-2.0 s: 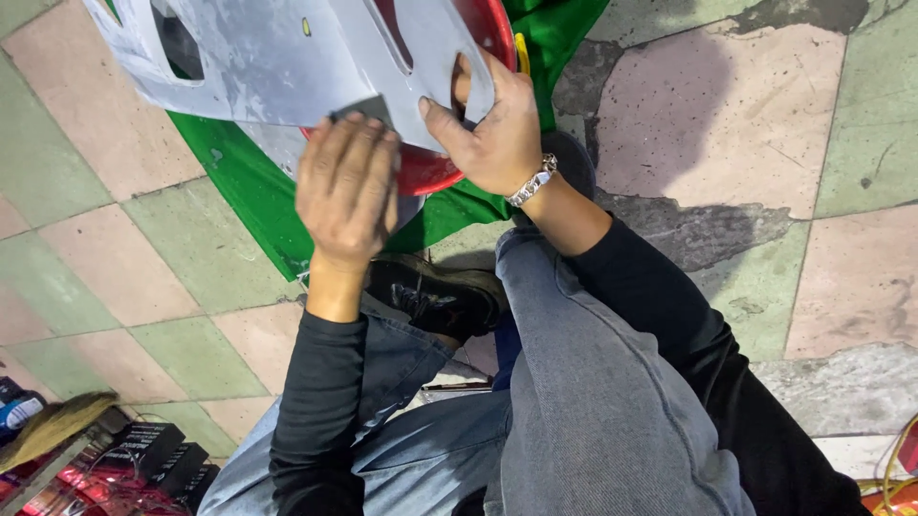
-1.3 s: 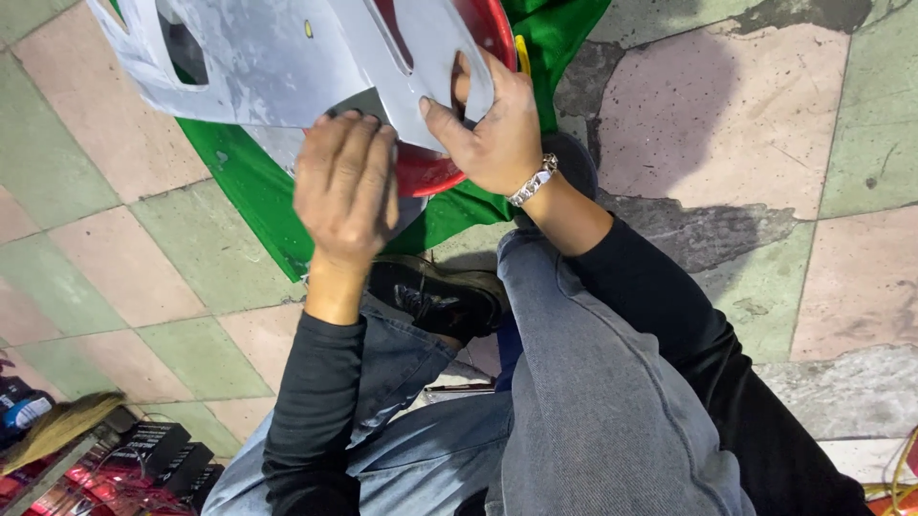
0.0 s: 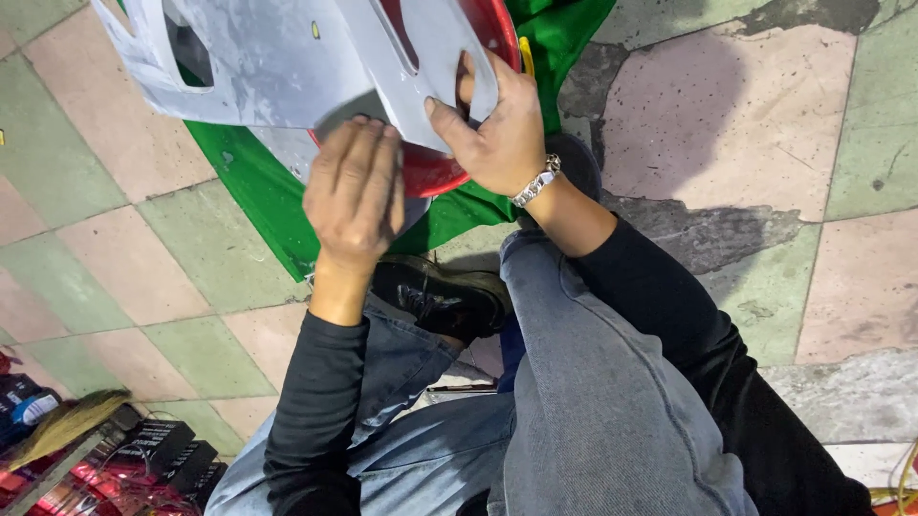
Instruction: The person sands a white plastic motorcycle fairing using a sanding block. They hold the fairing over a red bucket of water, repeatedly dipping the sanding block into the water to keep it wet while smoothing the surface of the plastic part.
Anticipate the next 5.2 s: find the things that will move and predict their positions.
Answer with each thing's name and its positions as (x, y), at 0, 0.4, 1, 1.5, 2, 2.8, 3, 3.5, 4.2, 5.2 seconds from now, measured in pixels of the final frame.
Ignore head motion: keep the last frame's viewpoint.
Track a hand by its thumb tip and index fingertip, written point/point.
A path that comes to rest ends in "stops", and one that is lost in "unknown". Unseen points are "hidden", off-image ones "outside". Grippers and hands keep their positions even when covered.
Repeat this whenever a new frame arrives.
white plastic motorcycle fairing: (298, 52) (299, 52) (301, 51) (300, 50) (300, 50) (301, 48) (290, 38) (240, 58) (286, 79) (306, 75)
dark gray sanding block: (356, 122) (358, 127) (365, 126) (372, 129) (355, 124) (368, 123) (399, 162) hidden hidden (373, 116)
left hand: (399, 148)/(393, 126) (396, 149)/(389, 130) (400, 145)/(391, 129) (408, 154)/(401, 133) (387, 140)/(379, 124) (404, 153)/(399, 128) (424, 186)/(427, 169) (370, 126)/(365, 120) (367, 139)/(362, 128) (385, 154)/(387, 142)
right hand: (435, 106)/(450, 71) (434, 104)/(448, 71) (433, 104)/(447, 68) (435, 106)/(450, 71) (434, 105)/(449, 73) (435, 103)/(448, 71) (429, 98)/(445, 68) (411, 122)/(388, 67) (459, 149)/(401, 76) (458, 181)/(437, 139)

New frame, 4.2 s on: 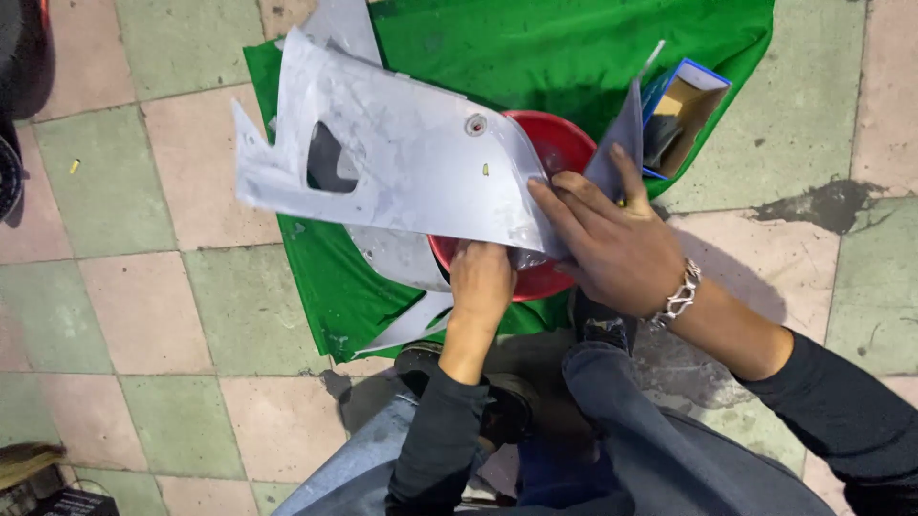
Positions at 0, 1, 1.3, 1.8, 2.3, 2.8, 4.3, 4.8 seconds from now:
white plastic motorcycle fairing: (445, 172) (449, 172) (455, 171) (456, 171) (468, 171) stops
dark gray sanding block: hidden (512, 210) (505, 220) (512, 221) (531, 221) (536, 206) (524, 187) (526, 186)
left hand: (468, 226)/(467, 217) (516, 239)/(515, 230) (516, 249)/(532, 235) (532, 252)/(540, 234) (545, 250)/(553, 231) (534, 240)/(550, 221) (539, 214)/(544, 193) (539, 218)/(547, 198)
right hand: (556, 248)/(537, 188) (543, 273)/(537, 237) (550, 278)/(540, 234) (551, 275)/(540, 239) (564, 268)/(552, 241) (568, 266)/(556, 240) (573, 268)/(558, 237) (573, 272)/(557, 239)

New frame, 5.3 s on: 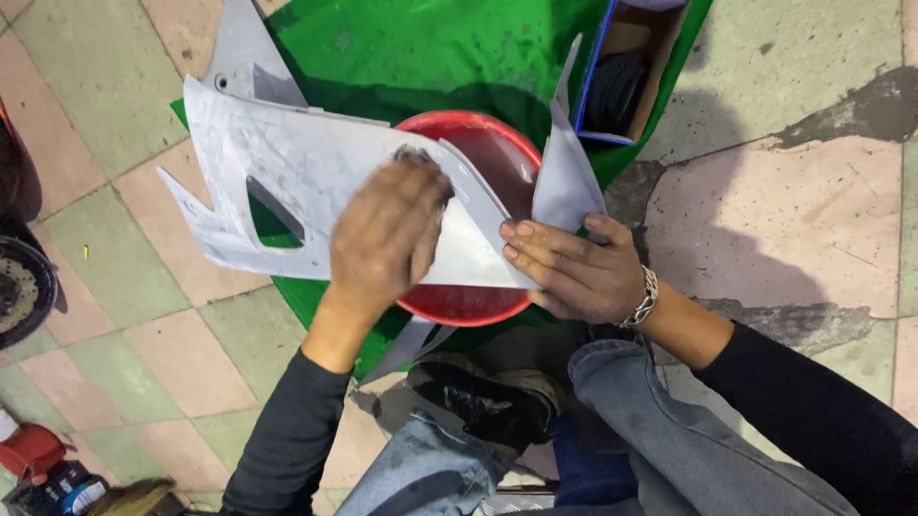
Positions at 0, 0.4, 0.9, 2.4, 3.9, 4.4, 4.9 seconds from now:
dark gray sanding block: (420, 176) (468, 239) (460, 266) (435, 267) (438, 246) (342, 233) (327, 205)
left hand: (441, 207)/(447, 176) (493, 273)/(504, 252) (473, 289)/(487, 271) (474, 291)/(454, 257) (499, 269)/(443, 227) (387, 235)/(337, 208) (369, 217)/(323, 181)
right hand: (529, 288)/(500, 251) (525, 281)/(498, 247) (518, 287)/(499, 252) (506, 278)/(511, 244) stops

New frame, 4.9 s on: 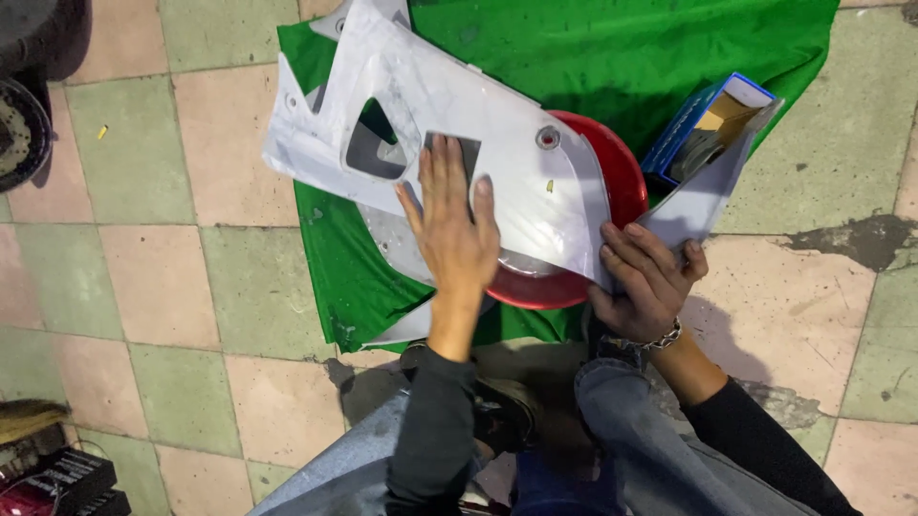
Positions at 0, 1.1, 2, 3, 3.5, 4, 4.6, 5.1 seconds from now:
white plastic motorcycle fairing: (496, 169) (490, 171) (492, 169) (498, 171) (522, 177) stops
dark gray sanding block: (450, 161) (539, 226) (497, 225) (413, 138) (547, 227) (574, 249) (566, 248) (566, 248)
left hand: (484, 183)/(455, 138) (573, 261)/(545, 210) (552, 255)/(501, 209) (456, 144)/(408, 121) (591, 289)/(559, 222) (586, 308)/(574, 249) (476, 238)/(450, 191) (524, 272)/(496, 215)
right hand: (579, 272)/(597, 248) (578, 268)/(596, 249) (582, 266)/(600, 246) (578, 272)/(595, 252) (615, 278)/(632, 258) (611, 275)/(633, 257) (622, 269)/(633, 268) (624, 268)/(635, 267)

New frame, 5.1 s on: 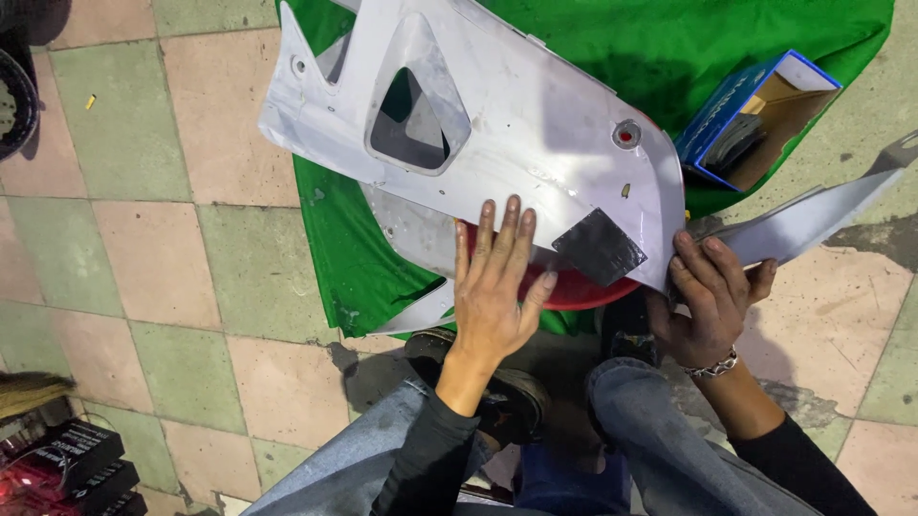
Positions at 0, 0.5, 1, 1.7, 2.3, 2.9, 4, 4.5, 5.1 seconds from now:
white plastic motorcycle fairing: (554, 166) (553, 165) (555, 166) (557, 165) (554, 169) (552, 165) (548, 165) (515, 197) (530, 209)
dark gray sanding block: (600, 247) (601, 245) (548, 271) (550, 267) (524, 148) (558, 159) (559, 221) (476, 214) (555, 202)
left hand: (556, 274)/(530, 211) (604, 289)/(623, 250) (558, 289)/(563, 281) (554, 279)/(552, 278) (576, 196)/(556, 140) (607, 235)/(600, 158) (605, 296)/(595, 231) (513, 250)/(511, 211) (587, 342)/(605, 226)
right hand: (654, 268)/(668, 269) (649, 272)/(663, 268) (643, 268)/(663, 258) (652, 265)/(663, 255) (652, 271)/(665, 254) (652, 266)/(664, 256) (645, 267)/(646, 254) (604, 276)/(613, 251) (646, 276)/(661, 269)

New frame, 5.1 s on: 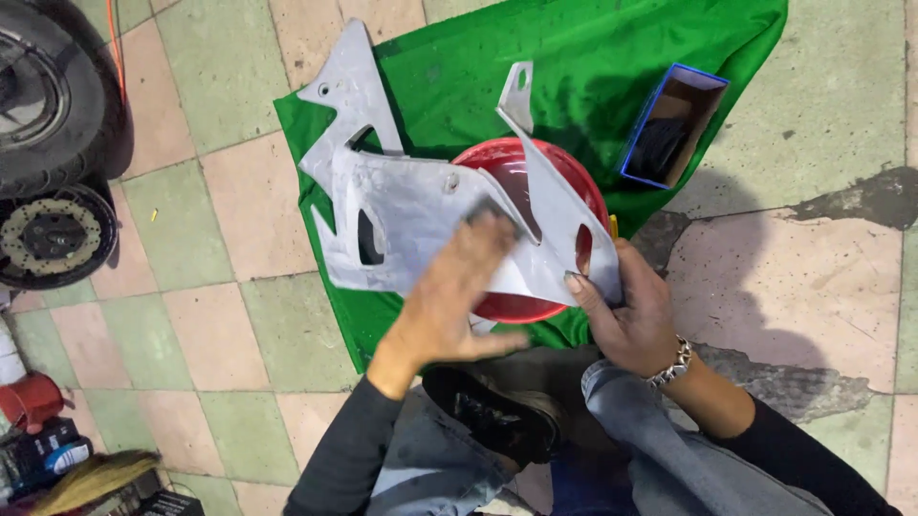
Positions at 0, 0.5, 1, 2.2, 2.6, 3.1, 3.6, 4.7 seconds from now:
white plastic motorcycle fairing: (456, 236) (449, 239) (447, 238) (441, 258) (444, 249) (444, 246) (441, 253) (438, 253)
dark gray sanding block: (492, 224) (517, 235) (480, 203) (466, 214) (480, 219) (472, 213) (465, 214) (480, 226)
left hand: (533, 345)/(518, 239) (544, 321)/(542, 252) (522, 268)/(510, 207) (502, 267)/(494, 215) (504, 260)/(508, 223) (510, 255)/(501, 210) (500, 256)/(493, 210) (521, 278)/(510, 226)
right hand: (572, 276)/(584, 267) (587, 277)/(610, 263) (577, 274)/(603, 257) (547, 299)/(542, 268) (531, 272)/(568, 200) (531, 272)/(568, 196) (535, 285)/(561, 198) (534, 289)/(563, 202)

